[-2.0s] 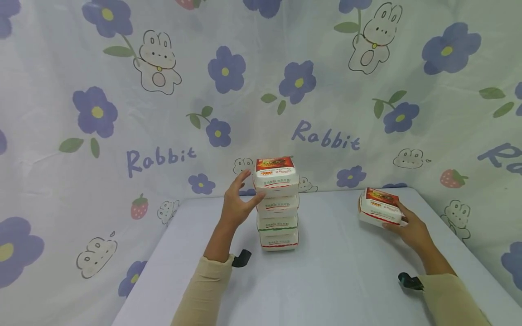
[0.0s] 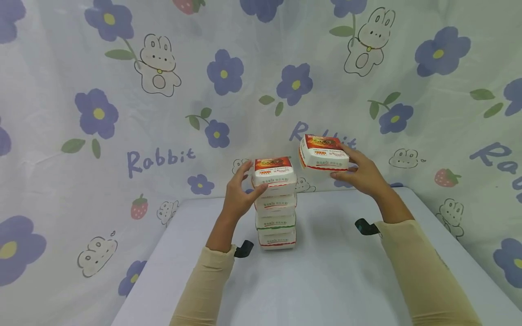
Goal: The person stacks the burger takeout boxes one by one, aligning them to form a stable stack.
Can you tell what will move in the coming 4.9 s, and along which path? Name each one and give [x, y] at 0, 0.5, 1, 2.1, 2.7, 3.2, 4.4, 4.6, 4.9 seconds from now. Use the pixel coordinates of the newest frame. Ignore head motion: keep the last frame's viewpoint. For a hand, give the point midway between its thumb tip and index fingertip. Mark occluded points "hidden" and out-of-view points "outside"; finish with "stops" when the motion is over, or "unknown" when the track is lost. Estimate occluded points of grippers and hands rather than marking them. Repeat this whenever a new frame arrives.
red and white burger box: [324, 154] [312, 146] [299, 143] [279, 141] [274, 146] [273, 147] [271, 149] [272, 150] [273, 154]
left hand: [250, 172] [250, 171] [251, 164] [254, 148] [248, 153] [244, 153] [244, 157] stops
right hand: [327, 159] [315, 151] [302, 146] [282, 141] [278, 145] [280, 146] [282, 148] stops

